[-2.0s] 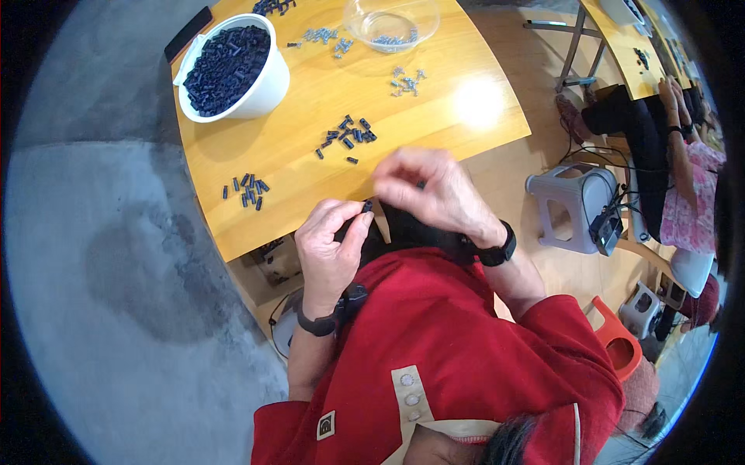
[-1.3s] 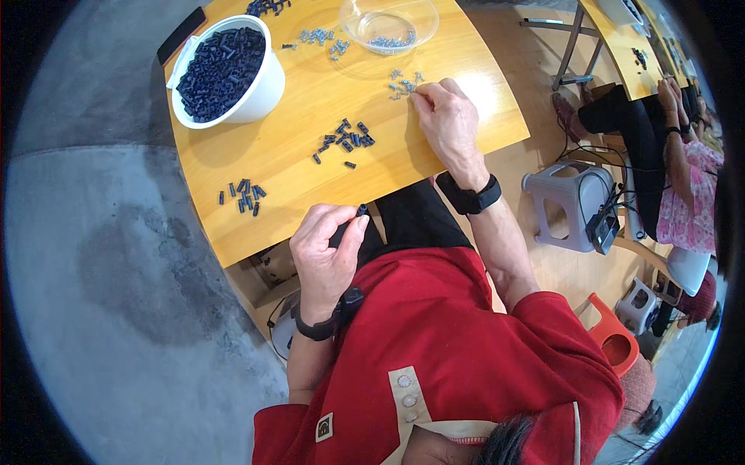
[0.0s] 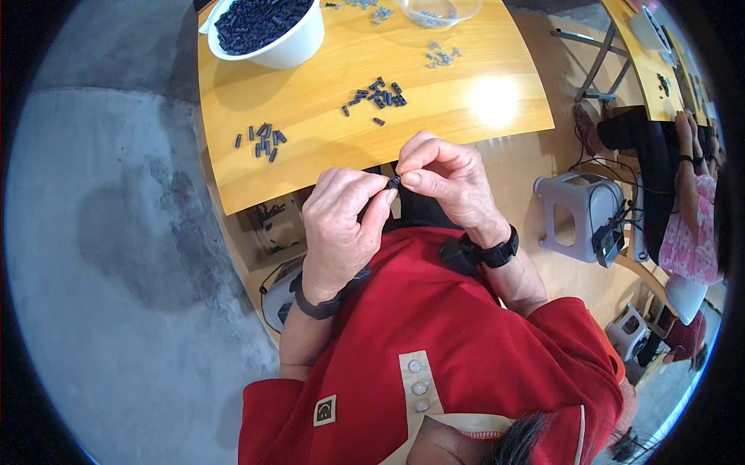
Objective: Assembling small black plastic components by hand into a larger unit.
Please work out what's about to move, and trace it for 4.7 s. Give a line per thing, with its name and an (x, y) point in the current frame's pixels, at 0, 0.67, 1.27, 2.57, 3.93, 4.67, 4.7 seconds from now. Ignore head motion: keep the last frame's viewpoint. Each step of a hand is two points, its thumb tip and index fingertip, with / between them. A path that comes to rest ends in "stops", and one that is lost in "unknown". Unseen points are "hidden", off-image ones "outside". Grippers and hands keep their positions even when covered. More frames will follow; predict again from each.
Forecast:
black plastic sleeve: (391, 184) (371, 181) (363, 174) (395, 191) (390, 186) hidden hidden
small black plastic plug: (378, 121) (378, 121) (381, 132) (405, 188) hidden hidden hidden
tiny grey insert: (398, 178) (374, 181) (366, 171) hidden hidden hidden hidden
left hand: (389, 190)/(383, 182) (367, 188)/(363, 180) (357, 180)/(353, 171) (390, 197)/(389, 190) (386, 193)/(388, 167) (378, 191)/(373, 182) (375, 191)/(370, 181)
right hand: (405, 180)/(404, 175) (390, 155)/(389, 147) (387, 136)/(390, 130) (413, 185)/(406, 181) (398, 173)/(392, 192) (372, 177)/(369, 194) (371, 175)/(367, 193)

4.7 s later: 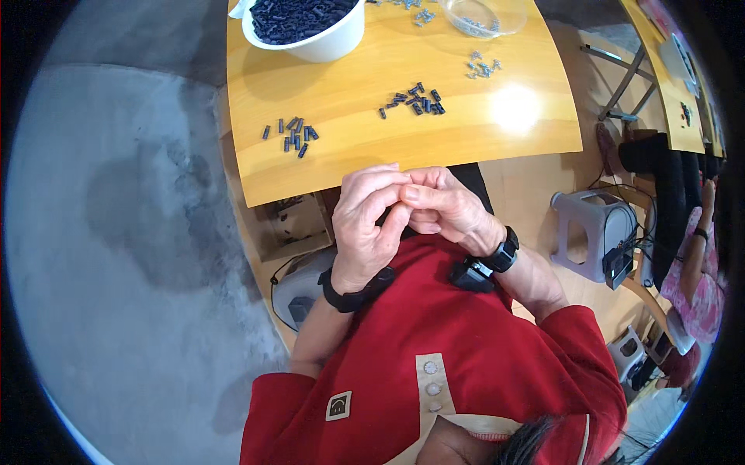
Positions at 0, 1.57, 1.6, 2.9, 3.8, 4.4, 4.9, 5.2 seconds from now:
black plastic sleeve: hidden hidden hidden (418, 171) (420, 174) (430, 191) (431, 204) (420, 195)
tiny grey insert: hidden hidden hidden hidden (433, 168) (430, 179) (428, 189) (427, 194)
left hand: (408, 199)/(405, 189) (348, 148)/(341, 143) (352, 150)/(346, 145) (412, 178)/(411, 169) (411, 180)/(410, 171) (420, 194)/(420, 185) (423, 207)/(426, 201) (413, 197)/(413, 191)
right hand: (408, 185)/(401, 201) (419, 115)/(424, 114) (418, 114)/(423, 112) (473, 92)/(474, 88) (445, 165)/(438, 163) (442, 190)/(441, 184) (440, 215)/(445, 203) (433, 192)/(435, 187)

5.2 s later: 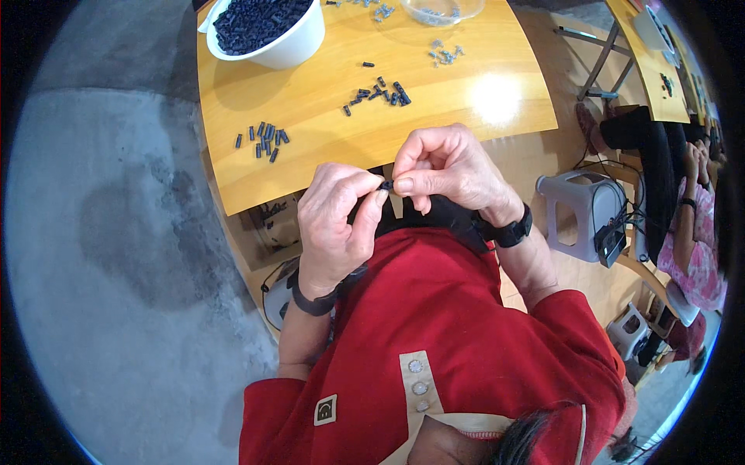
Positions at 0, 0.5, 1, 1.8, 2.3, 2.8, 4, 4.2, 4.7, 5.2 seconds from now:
black plastic sleeve: (384, 186) (383, 172) (389, 174) (375, 178) (347, 173) (357, 172) (397, 176) (398, 176) (397, 182) (393, 182)
small black plastic plug: (347, 110) (347, 110) (347, 110) (347, 110) hidden hidden (411, 171) (411, 172) (411, 179) (407, 178)
tiny grey insert: (391, 185) (389, 172) (394, 173) (378, 176) (352, 170) (361, 171) hidden hidden hidden hidden
left hand: (378, 189)/(376, 183) (377, 181)/(373, 176) (381, 180)/(378, 174) (367, 184)/(363, 179) (343, 179)/(338, 175) (352, 179)/(348, 174) (390, 180)/(388, 174) (390, 182)/(388, 176) (392, 185)/(387, 178) (387, 188)/(382, 182)
right hand: (397, 181)/(399, 177) (399, 171)/(396, 168) (406, 172)/(405, 169) (383, 161)/(389, 160) (360, 122)/(357, 117) (369, 139)/(373, 133) (427, 168)/(418, 163) (428, 170)/(419, 163) (424, 176)/(419, 172) (422, 175)/(417, 171)

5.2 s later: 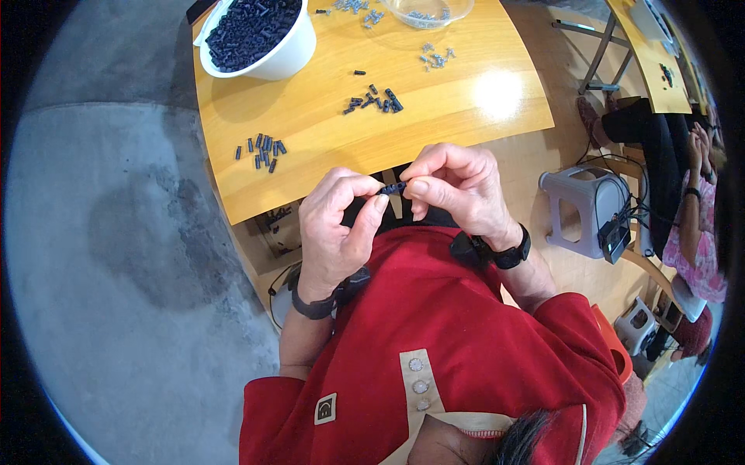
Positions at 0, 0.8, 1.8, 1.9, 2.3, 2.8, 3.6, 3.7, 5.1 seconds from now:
small black plastic plug: (398, 187) (402, 190) (400, 191) (400, 190) (413, 194) (403, 198) (400, 195) (400, 193) hidden
right hand: (412, 183)/(408, 179) (411, 186)/(409, 183) (411, 188)/(409, 185) (412, 187)/(410, 184) (425, 193)/(417, 185) (416, 197)/(412, 192) (409, 196)/(407, 194) (408, 192)/(406, 189) (410, 175)/(388, 189)

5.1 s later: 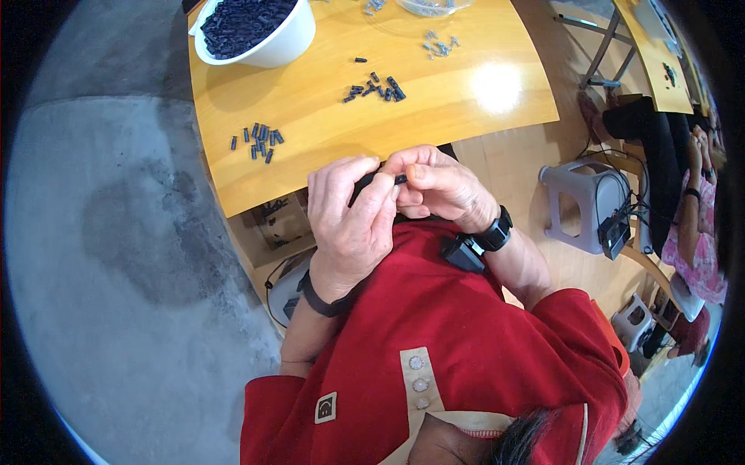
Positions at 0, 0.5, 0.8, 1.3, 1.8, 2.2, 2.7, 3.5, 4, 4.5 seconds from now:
black plastic sleeve: (399, 179) (326, 170) (292, 167) (251, 164) (244, 150) stops
black plastic sleeve: (399, 94) (399, 94) (399, 94) (399, 94) (399, 94) (399, 94) (399, 94) (399, 94) (399, 94) (418, 99)
left hand: (390, 186)/(390, 171) (387, 194)/(391, 174) (379, 193)/(377, 181) (259, 166)/(249, 167) (253, 152)/(245, 152) (306, 115)/(298, 108) (367, 70)/(370, 66) (388, 107)/(386, 99) (399, 108)/(393, 97) (394, 119)/(391, 110)
right hand: (414, 164)/(390, 178) (392, 186)/(385, 192) (378, 187)/(376, 194) (578, 324)/(492, 354) (639, 349)/(626, 362) (632, 356)/(614, 375) (668, 359)/(653, 398) (504, 208)/(485, 210) (441, 119)/(444, 113) (424, 108)/(425, 101)

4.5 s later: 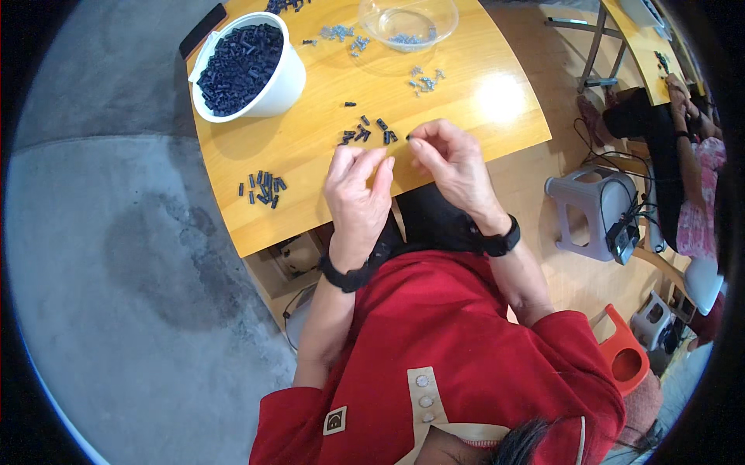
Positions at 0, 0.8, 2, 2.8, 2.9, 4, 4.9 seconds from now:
black plastic sleeve: (410, 138) (392, 205) (375, 190) (378, 196) (378, 196) (390, 221) (394, 226)
tiny grey insert: hidden hidden hidden hidden hidden (424, 201) (398, 224)
left hand: (387, 162)/(384, 154) (387, 215)/(387, 199) (372, 197)/(369, 189) (376, 202)/(371, 194) (376, 202)/(371, 194) (384, 230)/(381, 221) (386, 231)/(385, 224)
right hand: (415, 147)/(416, 139) (401, 207)/(392, 204) (419, 130)/(418, 118) (431, 114)/(433, 112) (430, 114)/(433, 111) (438, 191)/(424, 186) (407, 225)/(405, 211)

